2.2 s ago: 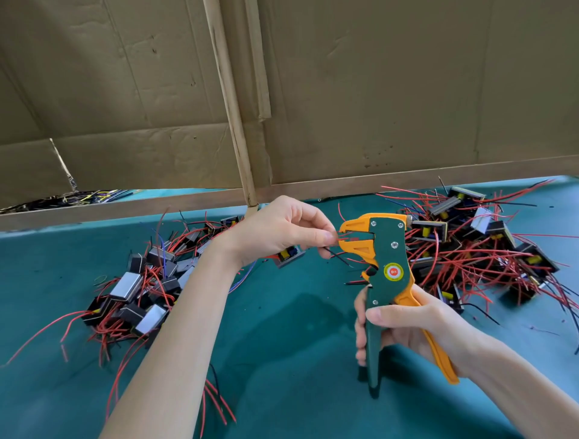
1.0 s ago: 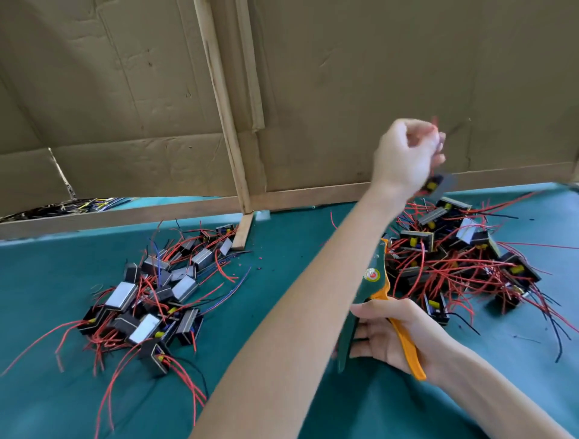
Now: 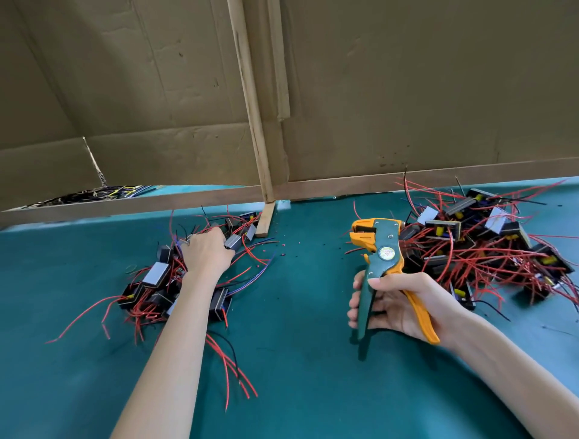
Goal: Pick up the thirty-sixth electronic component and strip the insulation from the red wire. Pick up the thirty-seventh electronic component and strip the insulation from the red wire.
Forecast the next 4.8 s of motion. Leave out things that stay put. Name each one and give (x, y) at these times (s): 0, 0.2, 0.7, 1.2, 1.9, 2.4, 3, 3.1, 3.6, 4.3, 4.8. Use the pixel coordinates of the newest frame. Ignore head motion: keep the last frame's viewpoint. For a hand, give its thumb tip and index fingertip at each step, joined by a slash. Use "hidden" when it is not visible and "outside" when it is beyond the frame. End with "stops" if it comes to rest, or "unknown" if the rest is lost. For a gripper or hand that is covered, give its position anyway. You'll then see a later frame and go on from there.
green and orange wire stripper: (385, 257) (384, 256) (395, 258) (406, 257) (406, 258) (404, 257) (402, 266) (400, 267) (398, 271) (399, 274) (404, 261)
small black wired component: hidden hidden (255, 184) (308, 274) (304, 267) (313, 251) (316, 259) (314, 259) (311, 257) (308, 257) (315, 259)
left hand: (230, 250)/(219, 242) (232, 248)/(218, 240) (260, 185)/(247, 179) (279, 264)/(301, 266) (307, 246)/(302, 241) (322, 225)/(315, 221) (348, 237)/(350, 237) (348, 237)/(350, 239) (349, 237)/(347, 241) (347, 241)/(347, 245) (331, 221)/(340, 237)
right hand: (365, 289)/(351, 290) (366, 290)/(350, 292) (378, 292)/(360, 289) (388, 291)/(367, 286) (385, 291)/(365, 286) (380, 293)/(361, 289) (374, 307)/(363, 302) (373, 310)/(362, 303) (372, 313)/(363, 307) (364, 313)/(373, 315) (370, 294)/(365, 297)

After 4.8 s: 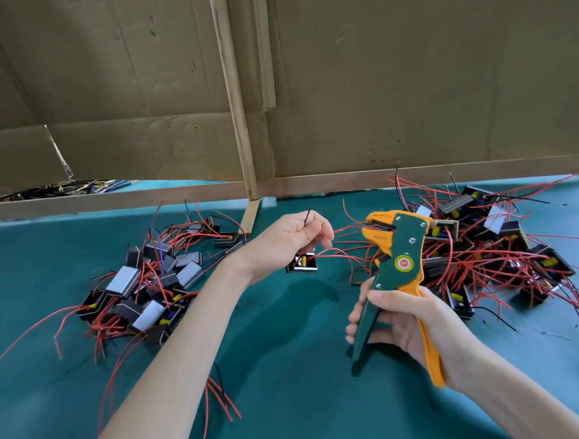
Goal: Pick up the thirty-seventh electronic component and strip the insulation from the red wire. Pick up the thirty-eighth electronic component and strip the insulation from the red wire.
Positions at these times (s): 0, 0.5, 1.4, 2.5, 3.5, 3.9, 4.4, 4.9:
green and orange wire stripper: (402, 266) (408, 261) (402, 264) (394, 282) (349, 270) (341, 239) (346, 257) (362, 250)
small black wired component: (302, 262) (302, 274) (313, 262) (291, 263) (299, 178) (439, 204) (429, 208) (429, 208)
small black wired component: (235, 248) (235, 248) (235, 248) (235, 248) (235, 248) (235, 248) (235, 248) (252, 248)
left hand: (320, 221)/(330, 239) (295, 242)/(316, 240) (340, 228)/(343, 225) (333, 245)/(338, 244) (335, 122)/(339, 122) (435, 192)/(440, 186) (217, 228)/(231, 220) (257, 252)/(254, 231)
right hand: (364, 303)/(358, 305) (376, 292)/(362, 294) (375, 308)/(355, 304) (363, 329)/(358, 330) (329, 311)/(319, 307) (327, 280)/(308, 278) (326, 291)/(317, 287) (337, 279)/(324, 277)

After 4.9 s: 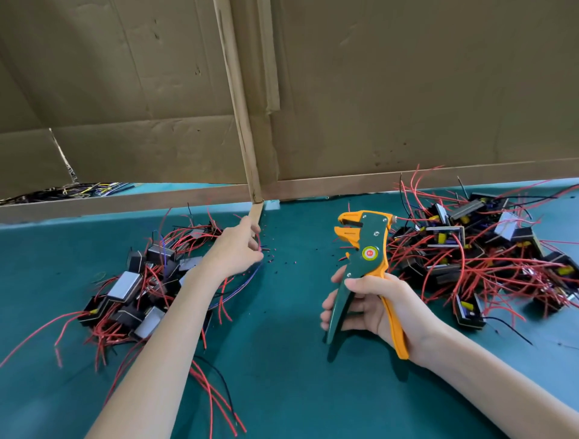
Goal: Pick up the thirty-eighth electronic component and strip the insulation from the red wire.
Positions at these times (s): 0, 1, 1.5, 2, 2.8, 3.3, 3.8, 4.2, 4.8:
green and orange wire stripper: (368, 257) (372, 256) (371, 258) (372, 259) (375, 262) (373, 265) (375, 267) (388, 258) (376, 261)
small black wired component: (259, 257) (287, 256) (265, 262) (272, 265) (286, 272) (282, 275) (277, 276) (284, 276) (286, 262)
left hand: (260, 256)/(258, 235) (297, 211)/(292, 211) (297, 210)/(297, 204) (312, 222)/(313, 217) (328, 227)/(323, 223) (323, 224)/(325, 227) (320, 226)/(323, 232) (315, 217)/(309, 223) (303, 210)/(304, 219)
right hand: (343, 287)/(330, 284) (344, 287)/(330, 281) (345, 291)/(330, 283) (346, 296)/(329, 285) (349, 300)/(330, 288) (347, 306)/(330, 295) (339, 309)/(336, 309) (344, 296)/(366, 321) (343, 302)/(333, 299)

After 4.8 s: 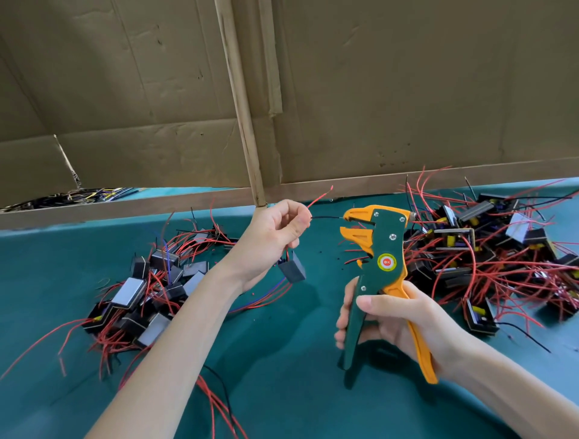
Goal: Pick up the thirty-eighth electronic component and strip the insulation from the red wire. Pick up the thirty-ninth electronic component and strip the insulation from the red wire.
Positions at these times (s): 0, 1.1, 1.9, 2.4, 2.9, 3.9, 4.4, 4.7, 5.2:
green and orange wire stripper: (385, 266) (383, 273) (384, 267) (386, 267) (386, 268) (402, 254) (412, 250) stops
small black wired component: (291, 267) (295, 273) (298, 270) (490, 140) (531, 261) (508, 306) stops
small black wired component: (194, 269) (194, 269) (194, 269) (194, 269) (194, 269) (213, 253) (305, 267) (297, 303) (284, 297)
left hand: (308, 214)/(310, 223) (329, 234)/(328, 238) (314, 227)/(318, 231) (447, 108)/(450, 107) (462, 238)/(479, 180) (225, 226)/(224, 228) (296, 247)/(300, 231) (257, 283)/(285, 283) (273, 207)/(284, 208)
right hand: (351, 308)/(341, 305) (352, 318)/(343, 317) (349, 306)/(340, 309) (348, 296)/(329, 296) (351, 297)/(334, 300) (371, 282)/(351, 277) (378, 274)/(356, 270) (378, 275)/(357, 271) (374, 280)/(355, 273)

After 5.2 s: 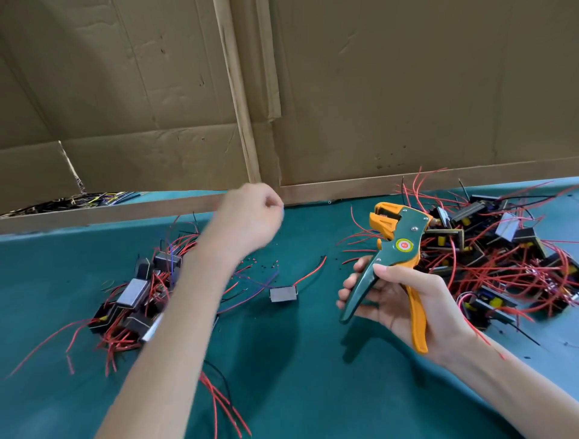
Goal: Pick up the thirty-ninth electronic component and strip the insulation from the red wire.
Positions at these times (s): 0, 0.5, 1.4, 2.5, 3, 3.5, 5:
green and orange wire stripper: (402, 249) (399, 251) (385, 256) (383, 267) (398, 252) (383, 264) (361, 267)
small black wired component: (283, 294) (284, 282) (284, 261) (279, 265) (299, 270) (280, 260) hidden
left hand: (272, 208)/(283, 209) (316, 258)/(316, 256) (326, 214)/(328, 219) (323, 228)/(327, 234) (327, 219)/(330, 230) (330, 220)/(331, 227) (307, 172)/(313, 173)
right hand: (368, 277)/(351, 271) (366, 275)/(348, 274) (353, 292)/(336, 288) (340, 307)/(353, 314) (355, 284)/(354, 289) (345, 307)/(341, 299) (343, 286)/(334, 291)

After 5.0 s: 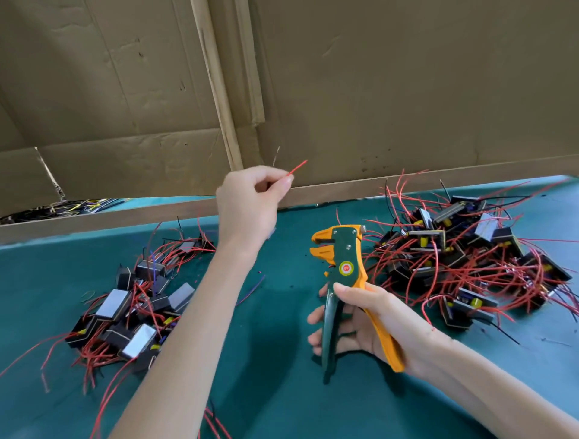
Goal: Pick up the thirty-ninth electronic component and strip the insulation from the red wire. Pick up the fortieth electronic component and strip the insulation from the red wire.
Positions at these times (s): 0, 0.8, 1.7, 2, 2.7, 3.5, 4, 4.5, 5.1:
green and orange wire stripper: (346, 272) (348, 272) (349, 273) (352, 272) (352, 272) (352, 269) (354, 270) (352, 274) (351, 283)
small black wired component: hidden (223, 254) (226, 255) (257, 254) (254, 256) (249, 258) (247, 259) (246, 263) (246, 265)
left hand: (290, 177)/(295, 178) (371, 218)/(400, 198) (208, 232)/(217, 226) (244, 228)/(231, 214) (263, 243)/(254, 238) (284, 224)/(291, 225) (294, 231)/(297, 238) (300, 238)/(303, 248) (298, 246)/(303, 253)
right hand: (327, 291)/(319, 296) (326, 290)/(310, 295) (331, 298)/(316, 294) (332, 297)/(318, 293) (331, 296)/(318, 291) (328, 297)/(314, 290) (328, 304)/(315, 286) (329, 313)/(316, 292) (321, 319)/(325, 321)

